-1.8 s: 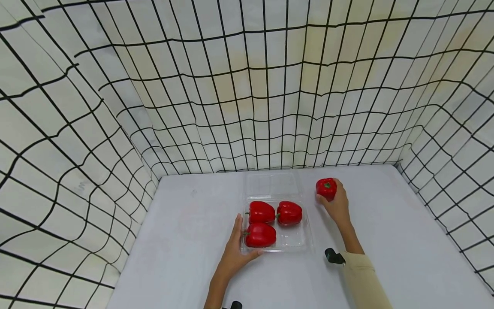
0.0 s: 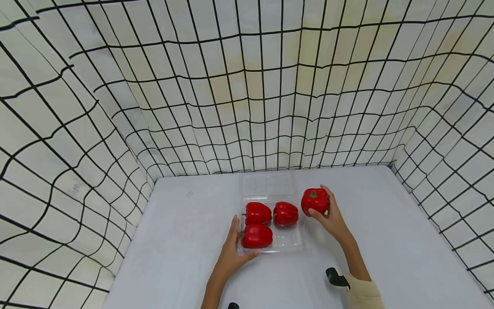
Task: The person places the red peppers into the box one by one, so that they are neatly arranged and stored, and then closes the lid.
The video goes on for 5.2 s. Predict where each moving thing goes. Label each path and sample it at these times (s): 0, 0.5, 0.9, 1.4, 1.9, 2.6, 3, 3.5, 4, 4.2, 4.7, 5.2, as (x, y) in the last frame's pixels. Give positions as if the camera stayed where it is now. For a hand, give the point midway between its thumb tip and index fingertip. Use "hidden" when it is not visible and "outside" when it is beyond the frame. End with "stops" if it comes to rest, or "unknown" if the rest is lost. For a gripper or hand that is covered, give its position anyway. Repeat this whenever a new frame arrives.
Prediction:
red bell pepper: (315, 202) (307, 213) (297, 219) (291, 227) (290, 233) stops
clear plastic box lid: (269, 184) (269, 184) (269, 184) (269, 184) (269, 184) (269, 184) (269, 184) (269, 184) (269, 184) (269, 184) (269, 182) (269, 171)
right hand: (304, 198) (298, 208) (287, 219) (279, 226) (275, 233) (276, 231) (275, 231) (279, 227) (297, 196) (295, 190) (288, 191) (290, 191)

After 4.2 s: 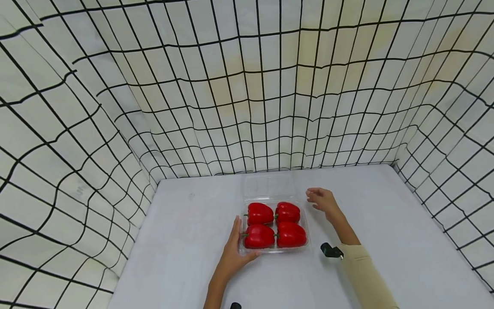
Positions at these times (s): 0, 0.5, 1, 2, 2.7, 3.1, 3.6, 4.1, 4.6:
clear plastic box lid: (269, 184) (270, 183) (270, 172) (273, 220) stops
right hand: (296, 190) (290, 192) (291, 191) (296, 199) (297, 208) (303, 231) (300, 248) stops

